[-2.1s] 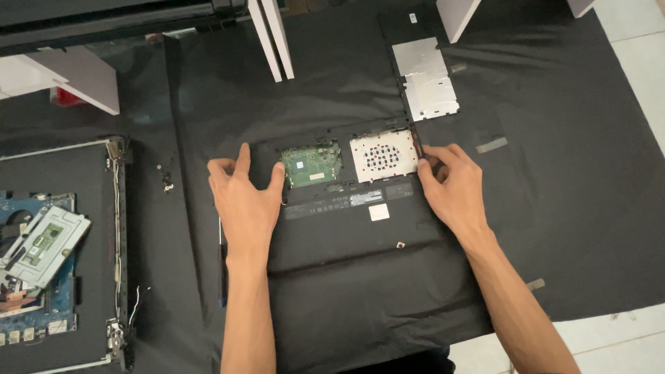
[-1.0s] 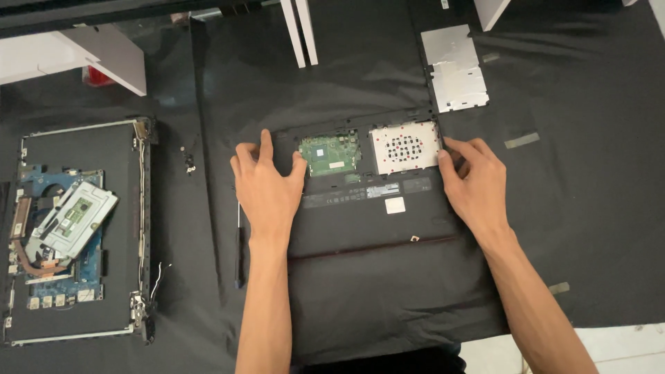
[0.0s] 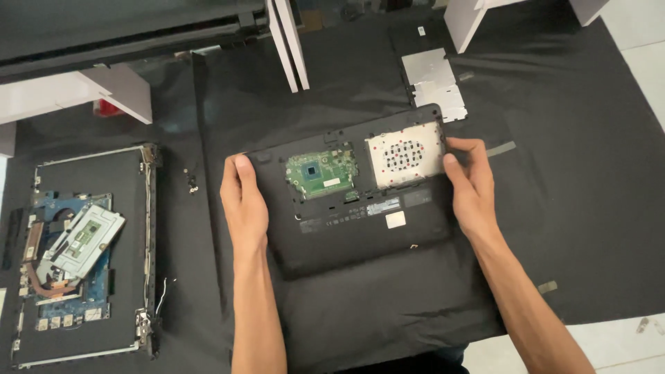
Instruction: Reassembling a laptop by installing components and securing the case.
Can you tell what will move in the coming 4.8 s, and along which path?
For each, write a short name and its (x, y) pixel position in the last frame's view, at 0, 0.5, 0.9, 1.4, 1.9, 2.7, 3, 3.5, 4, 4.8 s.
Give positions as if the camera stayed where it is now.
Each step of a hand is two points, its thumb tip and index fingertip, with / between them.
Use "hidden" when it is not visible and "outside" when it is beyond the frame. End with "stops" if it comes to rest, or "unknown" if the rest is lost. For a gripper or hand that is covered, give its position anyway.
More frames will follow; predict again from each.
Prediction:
black laptop with red trim: (351, 192) (367, 203) (362, 210) (374, 214) (372, 212) (338, 214) (366, 212) (370, 218) (370, 206) (343, 192)
left hand: (242, 158)/(255, 164) (224, 190)/(243, 173) (213, 208)/(239, 191) (274, 188)/(266, 212) (336, 188)/(300, 209) (497, 195)/(437, 188) (438, 185)/(393, 189) (194, 186)/(252, 203) (225, 223)/(253, 227) (147, 179)/(189, 168)
right hand: (447, 157)/(447, 145) (519, 150)/(483, 144) (509, 168)/(481, 163) (514, 188)/(487, 170) (515, 189)/(484, 173) (524, 179)/(475, 164) (518, 178)/(479, 163) (526, 198)/(487, 167) (524, 186)/(484, 165) (562, 166)/(500, 165)

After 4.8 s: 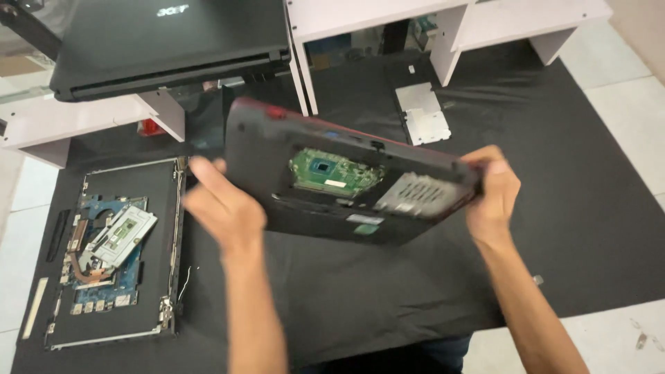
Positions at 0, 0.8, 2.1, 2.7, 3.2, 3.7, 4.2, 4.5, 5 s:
black laptop with red trim: (348, 182) (340, 183) (336, 190) (337, 191) (358, 217) (363, 258) (364, 208) (361, 203) (357, 205)
left hand: (202, 161)/(227, 162) (316, 113)/(299, 150) (226, 193)/(267, 187) (253, 200)/(275, 186) (268, 152)/(271, 179) (262, 196)/(271, 218) (287, 207)/(280, 203) (288, 205)/(276, 197) (288, 209)/(272, 209)
right hand: (518, 162)/(476, 168) (403, 144)/(406, 125) (413, 179)/(421, 150) (410, 179)/(414, 158) (422, 186)/(415, 155) (432, 213)/(421, 204) (422, 170)/(420, 170) (411, 168)/(424, 161) (408, 177)/(421, 166)

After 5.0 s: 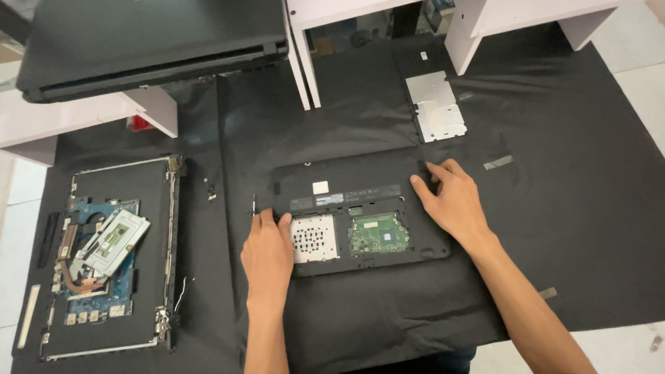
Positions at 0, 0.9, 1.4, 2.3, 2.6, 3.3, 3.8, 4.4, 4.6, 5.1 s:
black access cover with foil lining: (429, 95) (429, 95) (426, 86) (347, 163) (340, 185) (342, 220) (343, 217) (344, 218) stops
left hand: (285, 215)/(269, 214) (328, 191)/(306, 158) (315, 168)/(301, 167) (307, 174)/(314, 163) (302, 186)/(306, 181) (304, 213)/(303, 207) (322, 263)/(318, 197) stops
right hand: (415, 178)/(430, 165) (433, 133)/(465, 105) (440, 126)/(468, 94) (426, 153)/(396, 142) (399, 205)/(363, 136) (385, 206)/(375, 192) (386, 203)/(384, 186) (399, 231)/(378, 186) (409, 240)/(377, 183) (397, 244)/(382, 186)

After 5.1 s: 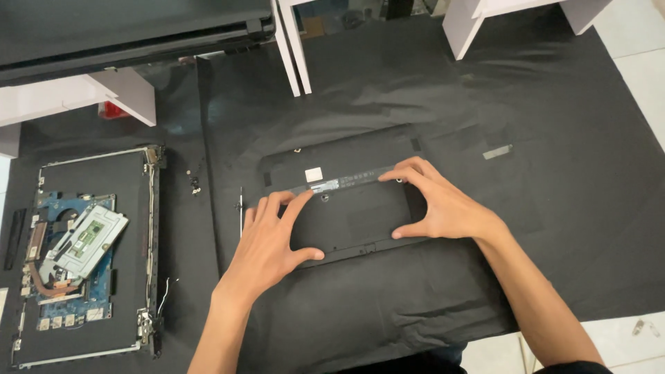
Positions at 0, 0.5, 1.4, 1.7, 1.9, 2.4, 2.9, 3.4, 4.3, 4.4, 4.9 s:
left hand: (321, 260)/(309, 189) (325, 255)/(307, 205) (323, 251)/(305, 209) (322, 248)/(306, 208) (318, 241)/(309, 208) (318, 239)/(308, 208) (366, 236)/(365, 197) (400, 229)/(397, 183) (351, 227)/(368, 203) (352, 228)/(367, 203) (366, 233)/(366, 207)
right hand: (397, 240)/(382, 179) (393, 231)/(383, 189) (392, 236)/(386, 186) (393, 239)/(384, 189) (391, 234)/(383, 187) (401, 225)/(394, 160) (401, 222)/(395, 165) (408, 214)/(402, 179) (406, 205)/(403, 181) stops

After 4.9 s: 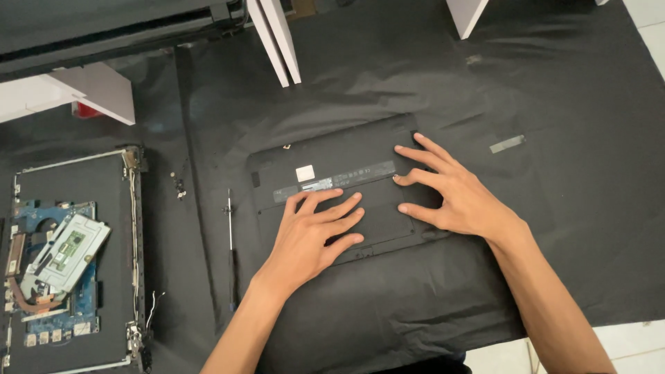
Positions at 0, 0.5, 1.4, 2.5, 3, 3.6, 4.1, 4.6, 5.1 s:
left hand: (360, 242)/(360, 213) (374, 242)/(386, 205) (312, 249)/(295, 211) (293, 256)/(285, 215) (294, 254)/(294, 213) (333, 245)/(332, 201) (345, 211)/(337, 167) (340, 209)/(332, 167) (380, 216)/(383, 173)
right hand: (402, 212)/(401, 186) (399, 212)/(398, 183) (399, 212)/(396, 185) (398, 211)/(396, 183) (398, 211)/(398, 183) (396, 212)/(397, 183) (394, 212)/(396, 174) (399, 203)/(404, 174) (403, 194)/(410, 146)

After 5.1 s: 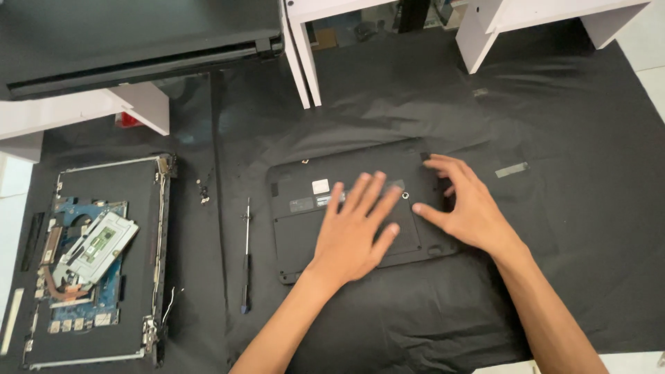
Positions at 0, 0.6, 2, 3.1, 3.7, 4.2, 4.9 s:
black laptop with red trim: (361, 210) (361, 210) (377, 251) (365, 207) (360, 214) stops
black access cover with foil lining: (348, 232) (348, 232) (345, 254) (374, 179) (367, 185) stops
black-handled screwdriver: (247, 253) (247, 253) (247, 253) (247, 253) (247, 253) (247, 253) (170, 209)
left hand: (394, 229)/(398, 190) (300, 233)/(262, 207) (282, 222)/(305, 220) (282, 168)/(273, 154) (279, 179)/(263, 168) (256, 243)/(233, 231) (179, 207)/(178, 202)
right hand: (415, 211)/(422, 167) (430, 197)/(439, 162) (409, 212)/(400, 202) (421, 197)/(424, 175) (424, 197)/(440, 185) (409, 209)/(414, 181) (387, 238)/(380, 216)

